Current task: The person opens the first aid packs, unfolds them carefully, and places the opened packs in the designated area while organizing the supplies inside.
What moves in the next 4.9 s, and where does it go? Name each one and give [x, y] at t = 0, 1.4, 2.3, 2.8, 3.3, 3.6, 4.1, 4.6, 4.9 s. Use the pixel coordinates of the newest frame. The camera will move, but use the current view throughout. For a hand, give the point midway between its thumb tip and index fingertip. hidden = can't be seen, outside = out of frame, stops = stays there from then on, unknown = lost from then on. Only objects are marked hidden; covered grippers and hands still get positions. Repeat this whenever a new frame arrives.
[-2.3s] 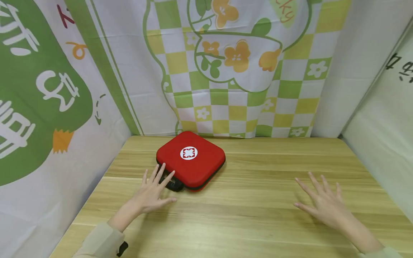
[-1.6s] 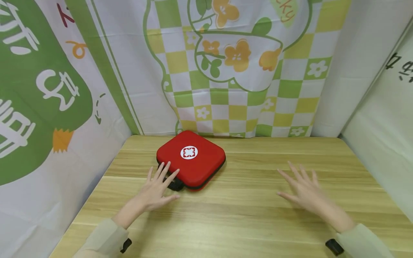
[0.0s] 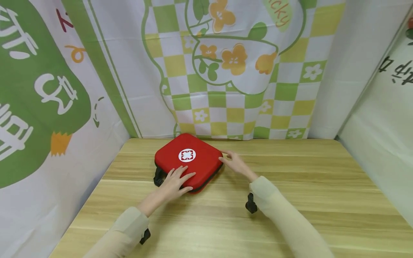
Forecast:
red first aid kit case: [188, 162] [197, 169] [214, 180] [220, 184] stops
left hand: [197, 180] [205, 192] [222, 207] [229, 213] [223, 208] [213, 199] unknown
right hand: [222, 154] [230, 164] [249, 176] [256, 180] [262, 175] [259, 175] [259, 177] [263, 180] [264, 182]

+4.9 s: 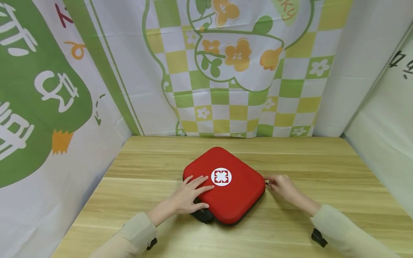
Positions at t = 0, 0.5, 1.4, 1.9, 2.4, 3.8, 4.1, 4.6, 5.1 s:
red first aid kit case: [223, 184] [224, 184] [225, 183] [228, 178] [229, 174] [232, 169] [231, 168] [228, 172] [221, 180]
left hand: [214, 196] [214, 195] [217, 194] [227, 189] [233, 186] [217, 177] [218, 183] [222, 197] [233, 208]
right hand: [268, 181] [273, 193] unknown

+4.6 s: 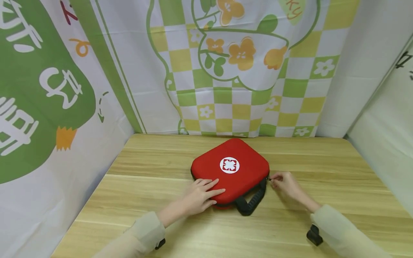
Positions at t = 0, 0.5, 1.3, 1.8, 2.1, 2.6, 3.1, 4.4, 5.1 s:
red first aid kit case: [230, 171] [223, 179] [221, 181] [223, 177] [224, 176] [225, 174] [225, 173] [222, 180] [216, 187]
left hand: [224, 196] [235, 208] [240, 209] [243, 205] [246, 201] [248, 197] [235, 193] [239, 207] [244, 210]
right hand: [274, 180] [265, 169] [262, 176] [263, 186] [264, 194] [262, 204] [263, 202] [268, 174] [256, 166]

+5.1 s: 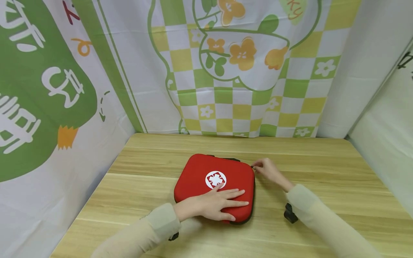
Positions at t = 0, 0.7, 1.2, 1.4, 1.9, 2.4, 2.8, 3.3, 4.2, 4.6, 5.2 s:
red first aid kit case: [216, 186] [216, 183] [216, 179] [216, 178] [216, 179] [216, 179] [216, 179] [216, 178] [222, 174] [229, 175] [233, 177]
right hand: [256, 166] [261, 179] [261, 198] [259, 205] [247, 215] [250, 208] [259, 178] [249, 159] [255, 163] [262, 173] [269, 173]

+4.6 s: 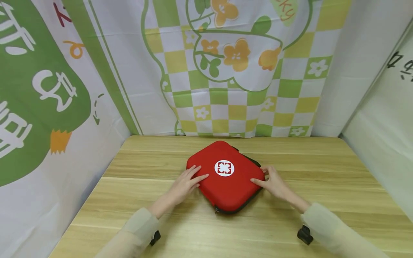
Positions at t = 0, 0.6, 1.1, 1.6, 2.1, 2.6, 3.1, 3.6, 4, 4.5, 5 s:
red first aid kit case: [225, 176] [229, 177] [230, 177] [234, 176] [234, 177] [234, 178] [234, 178] [234, 176] [232, 174] [230, 173] [227, 176]
left hand: [207, 180] [213, 180] [229, 199] [227, 197] [225, 193] [228, 196] [231, 197] [230, 194] [226, 191] [213, 187] [202, 181]
right hand: [258, 173] [265, 172] [257, 164] [261, 170] [262, 179] [263, 180] [262, 179] [264, 173] [259, 167] [260, 163] [264, 173]

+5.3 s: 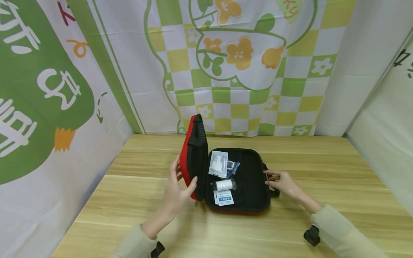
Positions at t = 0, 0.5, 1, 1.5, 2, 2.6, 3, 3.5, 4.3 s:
red first aid kit case: [223, 175] [214, 175] [210, 175] [216, 178] [224, 181] [233, 186] [236, 188] stops
left hand: [192, 167] [167, 153] [154, 158] [157, 169] [164, 179] [172, 191] [174, 192] [179, 174] [225, 173]
right hand: [267, 176] [265, 178] [267, 179] [275, 180] [286, 184] [295, 186] [299, 188] stops

